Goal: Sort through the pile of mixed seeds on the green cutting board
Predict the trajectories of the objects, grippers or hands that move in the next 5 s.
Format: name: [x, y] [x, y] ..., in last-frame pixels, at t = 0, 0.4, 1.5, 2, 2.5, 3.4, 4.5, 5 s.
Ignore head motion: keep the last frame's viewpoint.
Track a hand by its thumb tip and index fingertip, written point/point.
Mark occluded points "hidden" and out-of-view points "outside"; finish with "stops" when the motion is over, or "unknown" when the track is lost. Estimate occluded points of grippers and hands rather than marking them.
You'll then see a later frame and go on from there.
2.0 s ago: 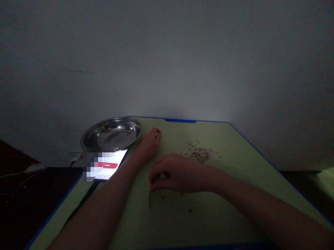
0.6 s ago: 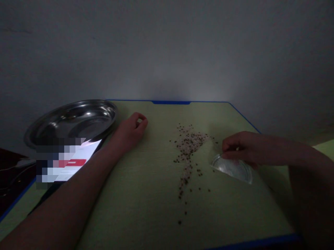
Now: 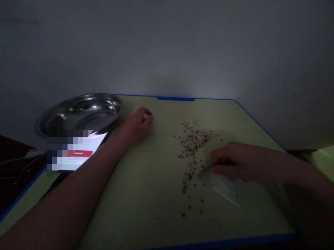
clear plastic protractor: [221, 185] [226, 191] [203, 210] [206, 220] [192, 200] [210, 158] [221, 152] [221, 163]
right hand: [214, 171]/[225, 178] [215, 179]/[222, 182] [192, 198]/[196, 200] [194, 217]/[201, 216] [184, 187]/[193, 192] [198, 147]/[201, 152] [210, 141]/[215, 146] [213, 153]/[224, 158]

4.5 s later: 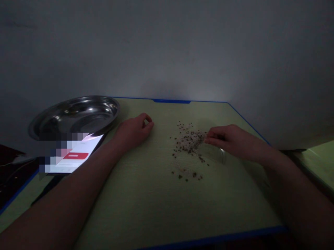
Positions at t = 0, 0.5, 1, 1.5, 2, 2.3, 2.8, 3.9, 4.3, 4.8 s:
clear plastic protractor: [215, 152] [216, 162] [220, 173] [228, 189] [233, 199] [231, 199] [228, 188] [226, 193] [225, 201] [222, 217]
right hand: [204, 141]/[209, 147] [208, 153]/[218, 158] [210, 164]/[221, 169] [217, 183]/[226, 186] [221, 193]/[229, 194] [218, 191]/[226, 194] [217, 183]/[227, 187] [214, 188]/[223, 190] [215, 193]/[223, 197] [213, 203]/[220, 206]

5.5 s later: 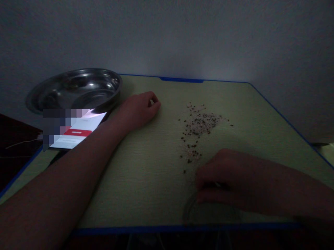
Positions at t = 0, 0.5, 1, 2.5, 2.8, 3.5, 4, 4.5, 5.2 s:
clear plastic protractor: [213, 212] [217, 189] [194, 181] [206, 145] [200, 157] [207, 164] [213, 162] [205, 170] [226, 178]
pile of mixed seeds: [199, 130] [198, 131] [200, 129] [193, 141] [194, 139] [194, 140] stops
right hand: [199, 198]/[209, 200] [207, 177]/[215, 184] [187, 166]/[194, 172] [198, 134]/[201, 140] [192, 147]/[198, 153] [194, 154]/[204, 160] [201, 151]/[207, 157] [194, 158]/[203, 163] [217, 167]/[227, 173]

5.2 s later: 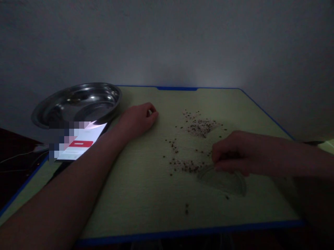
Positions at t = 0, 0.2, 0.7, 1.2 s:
clear plastic protractor: [222, 181] [222, 186] [200, 213] [228, 204]
right hand: [213, 171]/[223, 176] [216, 172]/[222, 179] [188, 201]/[195, 205] [218, 188]/[224, 191]

